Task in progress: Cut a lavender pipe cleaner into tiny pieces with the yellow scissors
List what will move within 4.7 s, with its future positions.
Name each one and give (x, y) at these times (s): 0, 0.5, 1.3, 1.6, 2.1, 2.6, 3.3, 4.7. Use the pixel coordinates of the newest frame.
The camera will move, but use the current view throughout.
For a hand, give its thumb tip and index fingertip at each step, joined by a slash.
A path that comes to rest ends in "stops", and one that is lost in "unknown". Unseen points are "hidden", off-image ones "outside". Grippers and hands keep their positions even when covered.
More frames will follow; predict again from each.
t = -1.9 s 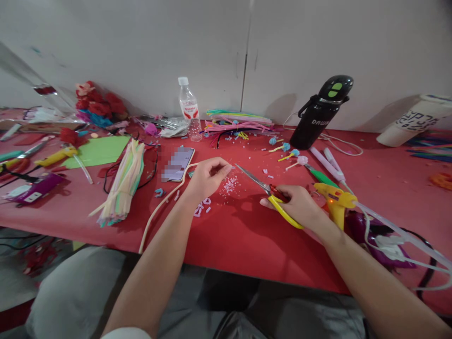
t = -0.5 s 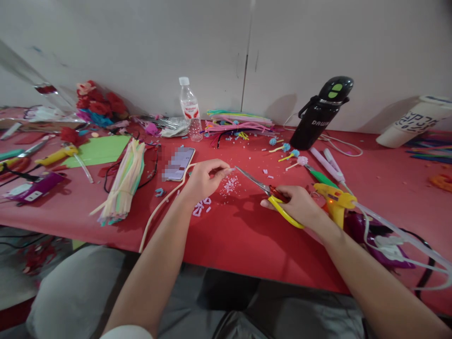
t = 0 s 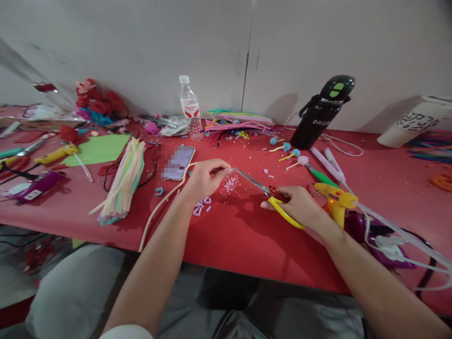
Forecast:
yellow-handled scissors: (269, 193) (273, 188) (285, 176) (290, 169) (293, 169) (290, 171) (270, 187) (268, 189)
short lavender pipe cleaner piece: (233, 169) (216, 187) hidden hidden hidden hidden hidden hidden
short lavender pipe cleaner piece: (266, 170) (266, 170) (266, 170) (266, 170) (268, 170) (255, 164) (223, 162) (230, 165)
left hand: (232, 170)/(230, 174) (215, 187)/(213, 191) (238, 166)/(235, 169) (253, 162)/(255, 160) (267, 171)/(263, 170) (256, 164)/(255, 164) (221, 161)/(224, 168) (227, 162)/(228, 173)
right hand: (264, 206)/(286, 205) (267, 198)/(291, 199) (277, 183)/(299, 190) (282, 179)/(296, 187) (283, 177)/(298, 184) (280, 179)/(296, 186) (263, 200)/(282, 199) (263, 201)/(281, 201)

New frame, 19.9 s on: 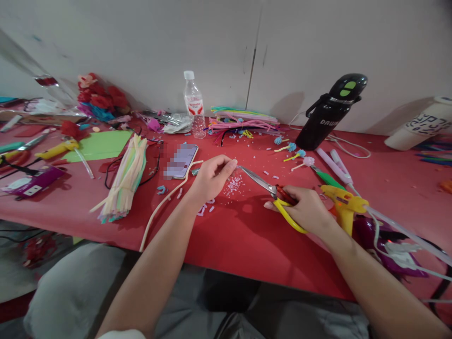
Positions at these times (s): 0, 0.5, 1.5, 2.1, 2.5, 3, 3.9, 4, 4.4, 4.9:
yellow-handled scissors: (275, 192) (276, 191) (276, 192) (275, 193) (275, 193) (275, 192) (276, 191) (275, 191) (276, 190) (280, 184)
left hand: (237, 163)/(235, 174) (237, 163)/(236, 171) (236, 163)/(236, 171) (237, 163)/(237, 172) (236, 163)/(236, 172) (237, 162)/(238, 171) (236, 161)/(237, 172) (236, 161)/(236, 173) (237, 163)/(237, 173) (208, 178)/(195, 187)
right hand: (268, 206)/(293, 206) (269, 205)/(292, 205) (269, 205)/(295, 205) (267, 207)/(294, 206) (268, 205)/(295, 206) (267, 206)/(294, 205) (268, 204)/(296, 204) (267, 205)/(295, 204) (269, 203)/(294, 204) (273, 197)/(298, 200)

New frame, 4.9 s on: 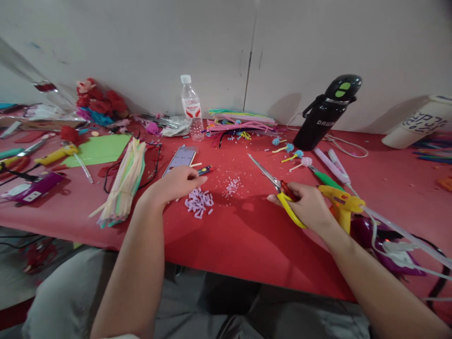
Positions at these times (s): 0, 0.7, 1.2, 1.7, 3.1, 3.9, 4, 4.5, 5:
yellow-handled scissors: (278, 186) (295, 171) (292, 175) (277, 186) (273, 191) stops
short lavender pipe cleaner piece: (264, 173) (265, 172) (256, 171) (237, 162) (236, 167) stops
left hand: (206, 181)/(194, 190) (264, 173)/(264, 170) (254, 172)/(254, 174) (235, 164)/(235, 164) (234, 162)/(230, 177) stops
right hand: (271, 199)/(296, 201) (285, 181)/(302, 191) (281, 185)/(300, 192) (270, 198)/(294, 200) (267, 204)/(290, 205) stops

